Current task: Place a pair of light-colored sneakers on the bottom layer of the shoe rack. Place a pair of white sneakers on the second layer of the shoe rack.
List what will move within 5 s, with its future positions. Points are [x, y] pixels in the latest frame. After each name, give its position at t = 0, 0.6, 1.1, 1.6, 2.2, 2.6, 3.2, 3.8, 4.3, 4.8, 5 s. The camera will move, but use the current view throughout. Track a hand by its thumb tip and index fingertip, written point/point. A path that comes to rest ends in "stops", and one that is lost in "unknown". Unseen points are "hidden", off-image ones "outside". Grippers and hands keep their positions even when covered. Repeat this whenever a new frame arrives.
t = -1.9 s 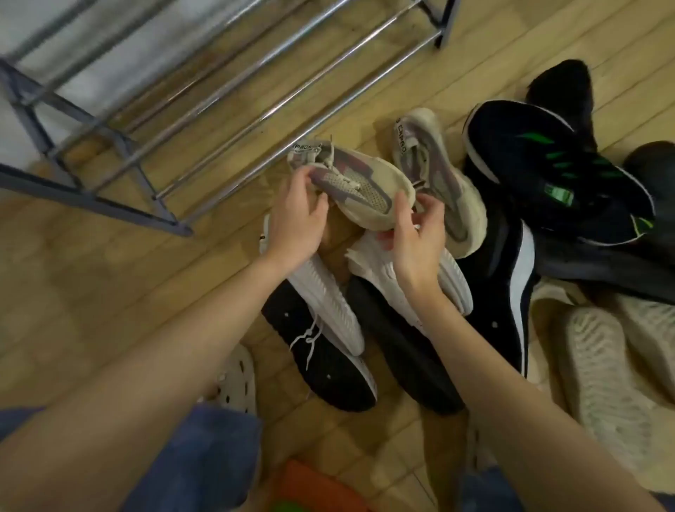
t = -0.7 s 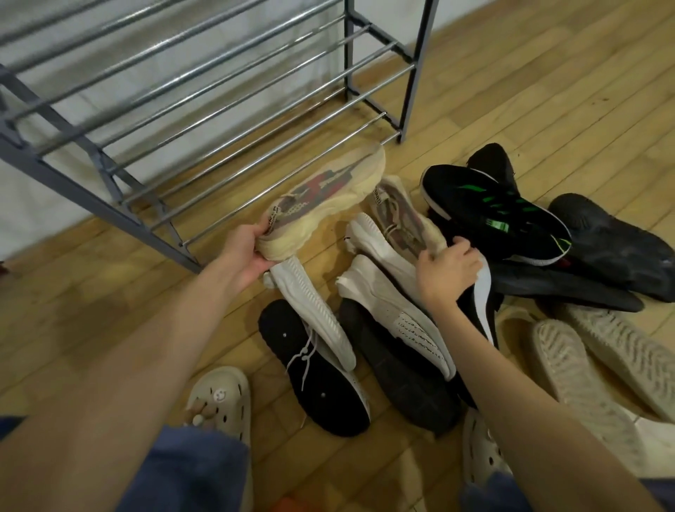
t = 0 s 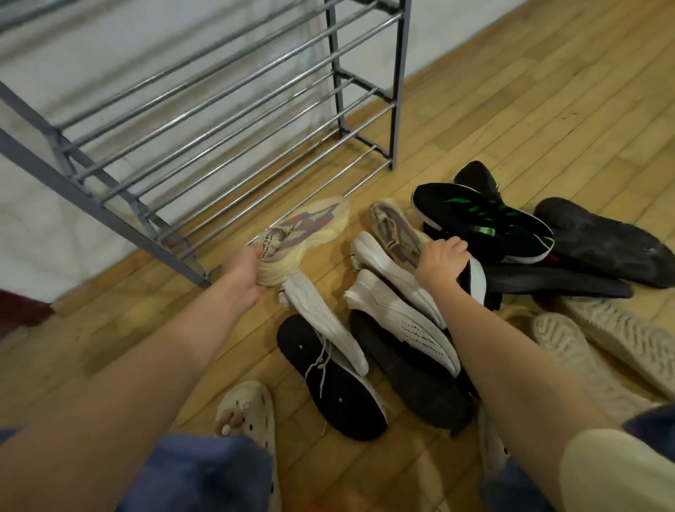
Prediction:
beige sneaker with purple panels: [301, 236] [283, 225] [279, 243] [279, 274] [238, 257] [219, 243] [217, 247] stops
beige sneaker with purple panels: [399, 234] [406, 209] [386, 301] [393, 277] [338, 264] [277, 215] [257, 223] [259, 217] stops
white sneaker: [325, 321] [325, 321] [325, 321] [325, 321] [325, 321] [325, 321] [325, 321] [322, 308] [346, 267] [314, 226] [307, 234]
left hand: [263, 249]/[275, 252] [242, 240]/[253, 241] [246, 268]/[255, 263] [269, 294]/[270, 292] [245, 284]/[247, 276] [234, 252]/[237, 254] [237, 276]/[228, 271] [265, 267]/[268, 267] [279, 222]/[290, 242] [269, 250]/[274, 237] [271, 258]/[274, 248]
right hand: [426, 264]/[441, 252] [429, 173]/[447, 169] [363, 215]/[379, 227] [340, 326]/[387, 281] [321, 294]/[353, 251] [273, 248]/[282, 221] [272, 236]/[272, 219] [332, 305]/[338, 289] [365, 253]/[360, 253] [406, 201]/[398, 210] [399, 252]/[413, 239]

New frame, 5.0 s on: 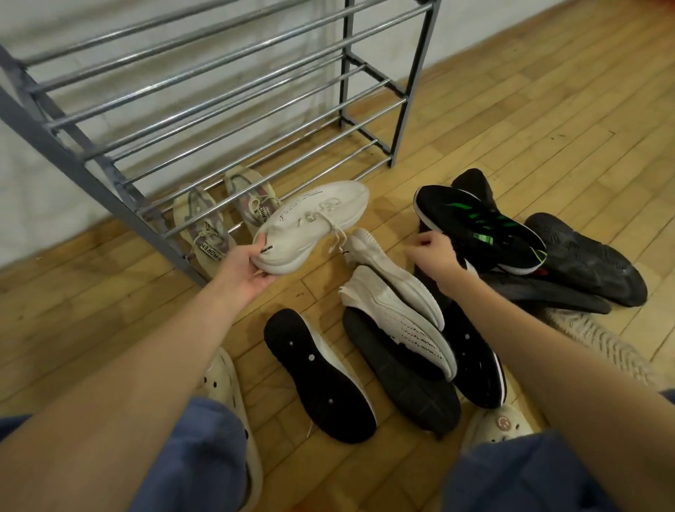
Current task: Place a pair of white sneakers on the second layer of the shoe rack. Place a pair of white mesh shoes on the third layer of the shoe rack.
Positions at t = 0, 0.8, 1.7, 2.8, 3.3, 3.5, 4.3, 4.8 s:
white sneaker: [311, 224] [301, 216] [292, 243] [300, 205] [324, 169] [322, 151] [319, 161] [319, 161]
white sneaker: [397, 278] [400, 238] [341, 318] [374, 229] [368, 164] [365, 146] [369, 156] [369, 156]
white mesh shoe with black sole: [400, 322] [400, 322] [400, 322] [400, 322] [400, 322] [400, 322] [400, 322] [422, 314]
left hand: [271, 246]/[275, 236] [272, 256]/[276, 247] [265, 273]/[267, 265] [287, 237]/[291, 236] [330, 201]/[329, 198] [331, 178]/[329, 173] [324, 266]/[328, 266] [310, 313]/[282, 310]
right hand: [405, 252]/[417, 240] [431, 235]/[421, 229] [382, 282]/[386, 261] [380, 216]/[380, 224] [386, 171]/[385, 176] [378, 151]/[381, 156] [367, 245]/[369, 232] [376, 321]/[377, 286]

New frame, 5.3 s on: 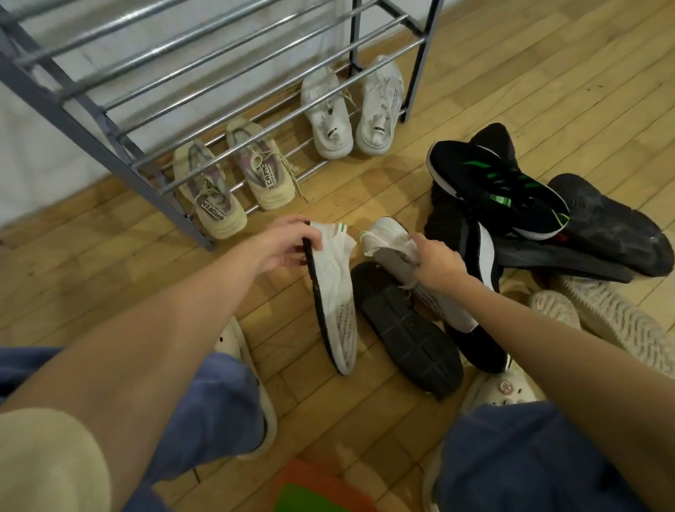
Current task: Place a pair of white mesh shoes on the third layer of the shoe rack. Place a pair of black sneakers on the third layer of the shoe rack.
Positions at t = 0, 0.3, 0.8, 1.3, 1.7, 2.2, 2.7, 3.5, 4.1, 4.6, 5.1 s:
white mesh shoe with black sole: [331, 296] [309, 294] [310, 253] [337, 243] [336, 239] [276, 114] [158, 98] [166, 149] stops
white mesh shoe with black sole: [413, 270] [417, 270] [408, 233] [427, 164] [416, 174] [386, 104] [338, 121] [212, 100] [213, 108] stops
black sneaker with orange marks: [407, 330] [407, 330] [407, 330] [407, 330] [407, 330] [407, 330] [407, 330] [407, 330] [407, 330] [396, 318] [407, 323]
left hand: [320, 250]/[321, 227] [309, 235]/[321, 230] [284, 200]/[281, 197] [292, 230]/[300, 231] [299, 228]/[301, 230] [254, 158]/[265, 141] [190, 148]/[183, 140] [175, 200]/[185, 200] [278, 229]/[281, 227] [373, 256]/[370, 244] [398, 280]/[379, 245]
right hand: [419, 268]/[411, 236] [414, 282]/[420, 251] [419, 225]/[427, 220] [449, 176]/[447, 175] [427, 197]/[428, 183] [394, 152]/[400, 135] [312, 179]/[325, 159] [240, 131]/[240, 109] [373, 201]/[373, 191] [425, 317]/[433, 301] [459, 271]/[476, 250]

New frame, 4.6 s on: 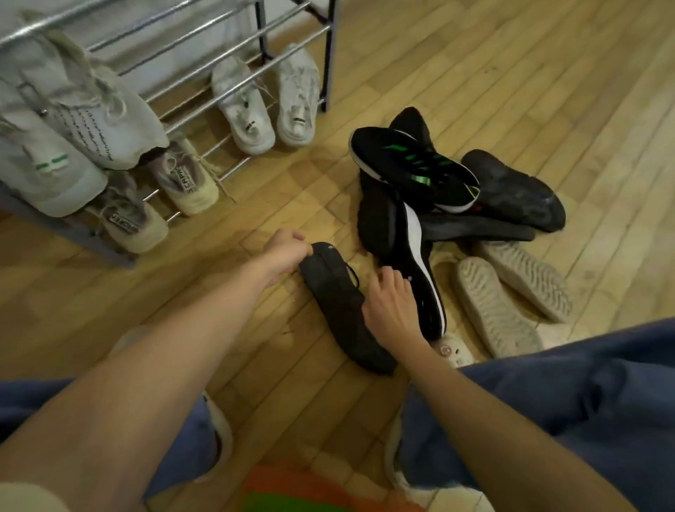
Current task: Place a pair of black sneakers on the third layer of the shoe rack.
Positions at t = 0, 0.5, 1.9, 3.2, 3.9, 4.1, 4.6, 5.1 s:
black sneaker with orange marks: [343, 306] [356, 310] [275, 213] [266, 285] [283, 284] stops
black sneaker with orange marks: [475, 228] [475, 228] [475, 228] [475, 228] [475, 228] [475, 228] [480, 233] [492, 229]
black sneaker with white stripes: [376, 216] [376, 216] [367, 191] [345, 247] [348, 252] stops
black sneaker with green stripes: [415, 269] [415, 269] [415, 269] [415, 269] [412, 261] [417, 257] [433, 303] [433, 303]
left hand: [309, 249]/[306, 238] [339, 270]/[316, 238] [280, 234]/[280, 195] [275, 314]/[252, 313] [357, 295]/[346, 264] [350, 298]/[344, 273] [351, 272]/[340, 277] [352, 263]/[348, 259]
right hand: [367, 301]/[373, 284] [393, 252]/[406, 231] [385, 122]/[399, 102] [332, 304]/[348, 275] [405, 280]/[417, 283] [406, 284]/[412, 266] [432, 235]/[438, 247] [474, 206]/[481, 232]

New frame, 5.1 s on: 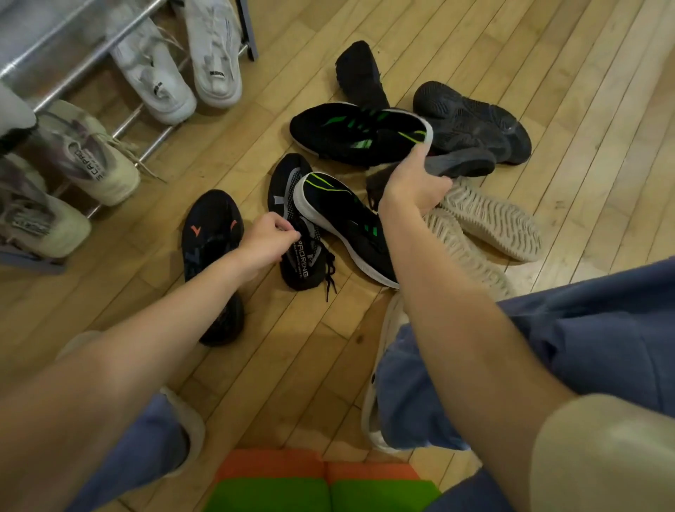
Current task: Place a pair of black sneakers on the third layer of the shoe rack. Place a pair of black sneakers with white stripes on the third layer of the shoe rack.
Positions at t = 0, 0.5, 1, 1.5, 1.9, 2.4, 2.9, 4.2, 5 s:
black sneaker with orange marks: [212, 259] [212, 259] [212, 259] [201, 273] [182, 263] outside outside outside outside
black sneaker with orange marks: [438, 169] [333, 180] [334, 192] [245, 193] [265, 148] outside outside outside outside
black sneaker with white stripes: [297, 222] [297, 222] [297, 222] [297, 222] [297, 222] [297, 222] [297, 222] [295, 224] [276, 213]
left hand: [297, 230]/[293, 227] [246, 204]/[245, 202] [190, 223]/[191, 214] [223, 293]/[205, 286] [179, 269]/[174, 261] [45, 43]/[54, 31] outside [304, 235]/[273, 222] [272, 222]/[260, 220]
right hand: [419, 145]/[434, 174] [339, 240]/[343, 207] [328, 240]/[352, 227] [265, 241]/[292, 210] [258, 160]/[312, 136] [191, 1]/outside outside [363, 217]/[373, 193] [415, 135]/[435, 146]

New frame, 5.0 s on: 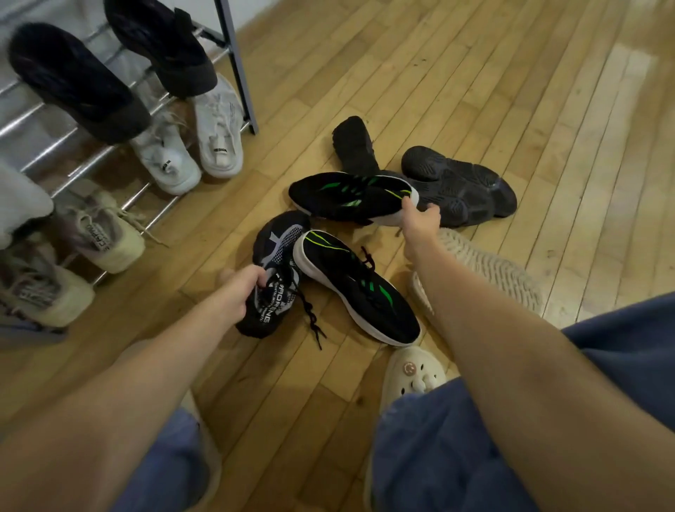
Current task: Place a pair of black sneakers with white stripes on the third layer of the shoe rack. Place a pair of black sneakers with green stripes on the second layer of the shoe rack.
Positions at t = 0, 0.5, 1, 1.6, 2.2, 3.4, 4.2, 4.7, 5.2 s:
black sneaker with white stripes: [273, 274] [247, 259] [260, 226] [207, 248] [183, 263] outside outside outside outside
black sneaker with white stripes: [355, 147] [355, 147] [355, 164] [282, 216] [278, 243] outside outside outside outside
black sneaker with green stripes: [353, 198] [330, 222] stops
left hand: [269, 285]/[258, 281] [234, 266]/[229, 265] [249, 242]/[245, 240] [200, 259]/[193, 258] [184, 276]/[176, 278] outside outside [229, 191]/[221, 182] [308, 248]/[279, 249]
right hand: [403, 198]/[423, 206] [354, 248]/[365, 253] [363, 202]/[375, 200] [296, 269]/[294, 254] [282, 267]/[301, 227] outside outside [319, 186]/[326, 187] [358, 238]/[373, 249]

